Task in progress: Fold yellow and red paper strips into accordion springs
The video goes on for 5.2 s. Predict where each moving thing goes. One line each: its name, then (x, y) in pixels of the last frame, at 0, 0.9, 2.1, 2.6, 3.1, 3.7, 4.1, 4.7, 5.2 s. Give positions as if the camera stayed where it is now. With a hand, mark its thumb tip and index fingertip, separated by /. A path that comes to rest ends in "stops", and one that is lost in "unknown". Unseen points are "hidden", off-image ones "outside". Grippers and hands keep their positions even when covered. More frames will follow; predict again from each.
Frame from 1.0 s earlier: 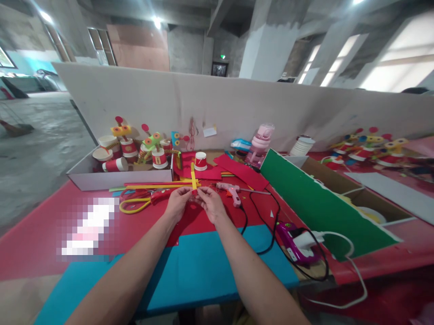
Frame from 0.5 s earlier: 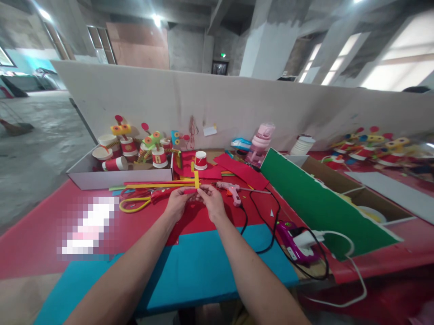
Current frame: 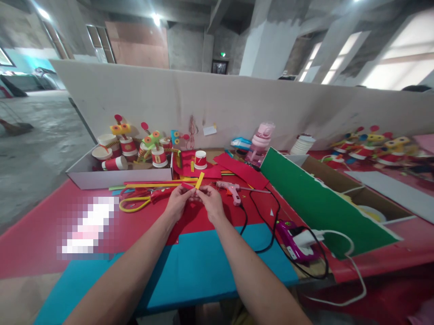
joined yellow and red paper strips: (197, 186) (199, 187) (200, 185) (190, 182) (189, 181) (193, 184) (192, 183) (186, 177) (186, 176)
left hand: (196, 189)/(194, 190) (196, 189)/(192, 192) (196, 189)/(196, 188) (189, 184)/(186, 185) (189, 184)/(186, 185) (193, 187)/(189, 188) (192, 186)/(189, 187) (186, 182)/(181, 184) (186, 182)/(181, 184)
right hand: (196, 189)/(199, 189) (197, 188)/(201, 188) (197, 188)/(200, 189) (215, 178)/(221, 171) (220, 177)/(214, 193) (215, 176)/(214, 194) (223, 175)/(206, 186) (228, 176)/(205, 173) (229, 175)/(205, 170)

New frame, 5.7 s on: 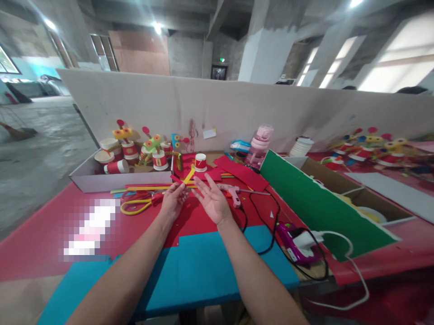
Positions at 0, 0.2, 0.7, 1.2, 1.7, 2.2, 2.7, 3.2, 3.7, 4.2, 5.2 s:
joined yellow and red paper strips: (186, 179) (187, 179) (187, 179) (177, 179) (173, 185) (186, 185) (181, 189) (185, 193) (183, 190) (196, 185) (198, 188)
left hand: (186, 184)/(182, 186) (186, 185)/(182, 186) (186, 185)/(182, 187) (177, 182)/(179, 182) (177, 187)/(179, 184) (190, 187)/(195, 187) (186, 188)/(191, 191) (191, 194)/(190, 194) (187, 190)/(190, 192) (194, 188)/(192, 188) (194, 191)/(193, 189)
right hand: (207, 185)/(206, 172) (202, 188)/(203, 174) (213, 182)/(205, 172) (236, 179)/(211, 169) (238, 178)/(212, 166) (239, 179)/(215, 164) (230, 179)/(208, 167) (233, 179)/(213, 167) (236, 177)/(212, 167) (205, 190)/(208, 180) (197, 191)/(197, 193)

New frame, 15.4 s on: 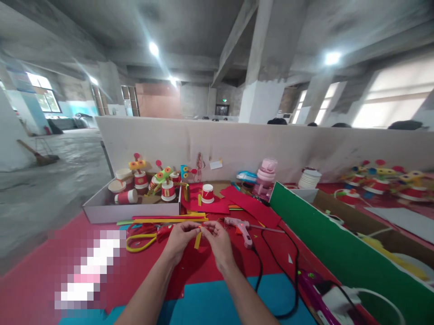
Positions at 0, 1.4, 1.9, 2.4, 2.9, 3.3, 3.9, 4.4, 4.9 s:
joined yellow and red paper strips: (199, 235) (205, 235) (205, 235) (205, 236) (207, 235) (208, 236) (206, 227) (202, 226) (202, 226)
left hand: (202, 229)/(201, 226) (204, 231)/(200, 228) (204, 230)/(201, 227) (205, 230)/(201, 228) (204, 234)/(206, 226) (206, 236)/(210, 231) (205, 230)/(205, 231) (203, 228)/(200, 227) (202, 227)/(199, 224)

